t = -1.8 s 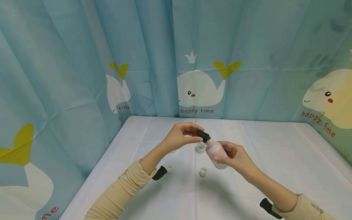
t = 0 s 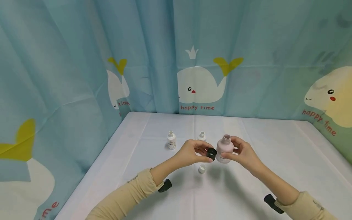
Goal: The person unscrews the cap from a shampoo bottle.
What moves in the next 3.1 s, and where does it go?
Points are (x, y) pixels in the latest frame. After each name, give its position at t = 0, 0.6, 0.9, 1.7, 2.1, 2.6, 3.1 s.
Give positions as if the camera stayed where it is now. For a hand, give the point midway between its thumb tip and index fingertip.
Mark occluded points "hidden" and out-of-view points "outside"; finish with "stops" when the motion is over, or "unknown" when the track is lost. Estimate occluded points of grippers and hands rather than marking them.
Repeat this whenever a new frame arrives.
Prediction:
pink shampoo bottle: (225, 150) (230, 149) (233, 147) (237, 141) (237, 143) (236, 144) hidden
black bottle cap: (212, 153) (224, 169) (229, 174) (237, 175) (243, 177) (243, 175) hidden
left hand: (213, 156) (226, 172) (230, 177) (239, 178) (243, 180) (244, 178) unknown
right hand: (223, 148) (229, 148) (232, 146) (237, 141) stops

